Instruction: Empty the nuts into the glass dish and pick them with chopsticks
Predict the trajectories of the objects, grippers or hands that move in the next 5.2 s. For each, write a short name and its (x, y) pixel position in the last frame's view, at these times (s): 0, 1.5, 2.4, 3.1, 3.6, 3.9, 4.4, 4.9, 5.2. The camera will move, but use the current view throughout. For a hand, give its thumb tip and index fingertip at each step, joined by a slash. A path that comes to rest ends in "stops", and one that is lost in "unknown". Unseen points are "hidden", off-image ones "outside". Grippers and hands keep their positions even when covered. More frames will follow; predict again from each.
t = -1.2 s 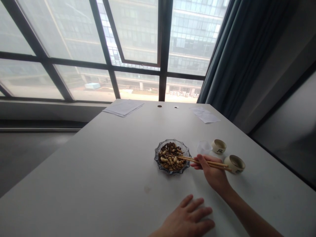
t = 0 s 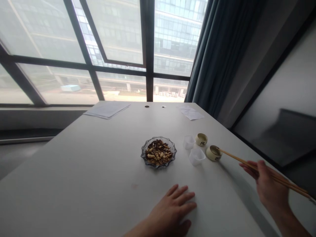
pair of wooden chopsticks: (262, 172) (181, 146) (182, 147) (185, 146) (183, 146) (185, 145) (222, 140) (258, 167) (269, 169)
left hand: (191, 228)/(199, 209) (192, 227)/(196, 210) (188, 217)/(195, 210) (189, 216)/(195, 209) (188, 216)/(195, 209) (188, 215)/(195, 208) (191, 225)/(196, 209) stops
right hand: (258, 159)/(250, 163) (175, 143)/(175, 149) (175, 146)/(176, 153) (176, 143)/(177, 150) (175, 144)/(175, 150) (177, 141)/(176, 147) (211, 133)/(210, 136) (252, 158)/(249, 160) (262, 157)/(258, 161)

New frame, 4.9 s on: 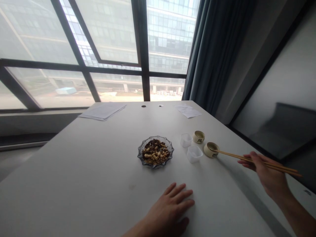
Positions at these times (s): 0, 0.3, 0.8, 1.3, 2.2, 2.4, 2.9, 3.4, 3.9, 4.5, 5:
pair of wooden chopsticks: (254, 161) (264, 163) (189, 147) (179, 148) (196, 141) (230, 144) (250, 165) (245, 159) (179, 148) (176, 149) (233, 154)
small dark nut: hidden hidden hidden hidden (165, 140) (191, 136) (210, 148) hidden hidden hidden hidden
left hand: (188, 224)/(197, 205) (188, 223)/(198, 206) (190, 226)/(196, 207) (191, 224)/(194, 207) (191, 224)/(195, 206) (190, 224)/(196, 206) (181, 224)/(197, 205) (189, 226)/(197, 206) stops
right hand: (248, 153)/(246, 155) (258, 152)/(254, 156) (181, 141)/(181, 147) (171, 144)/(172, 151) (190, 134)/(190, 137) (227, 135)/(224, 139) (247, 156)/(244, 159) (239, 148)/(234, 151) (171, 145)/(172, 152) (169, 146)/(170, 152) (222, 143)/(220, 145)

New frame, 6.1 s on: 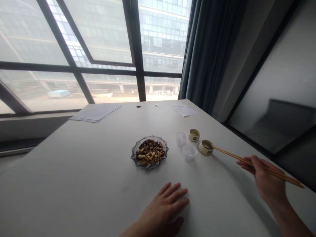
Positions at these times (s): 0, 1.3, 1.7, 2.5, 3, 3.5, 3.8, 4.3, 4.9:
pair of wooden chopsticks: (253, 166) (207, 155) (172, 149) (170, 151) (219, 150) (246, 163) (248, 165) (221, 157) (186, 147)
small dark nut: hidden hidden hidden hidden (182, 132) (207, 147) (206, 147) hidden hidden
left hand: (177, 224)/(192, 205) (184, 225)/(191, 206) (185, 227)/(191, 206) (185, 226)/(190, 206) (184, 227)/(191, 206) (183, 225)/(192, 204) (177, 225)/(192, 206) (184, 226)/(192, 205) (185, 227)/(191, 206)
right hand: (250, 156)/(246, 158) (200, 149)/(197, 150) (164, 146)/(165, 153) (164, 148)/(164, 154) (211, 142)/(208, 142) (241, 153)/(238, 156) (245, 155)/(241, 158) unknown

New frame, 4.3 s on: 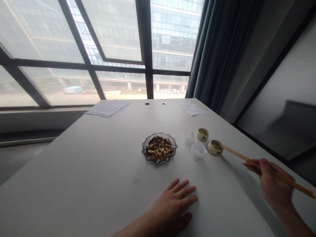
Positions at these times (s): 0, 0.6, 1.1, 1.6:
pair of wooden chopsticks: (233, 158) (197, 145) (179, 143) (180, 146)

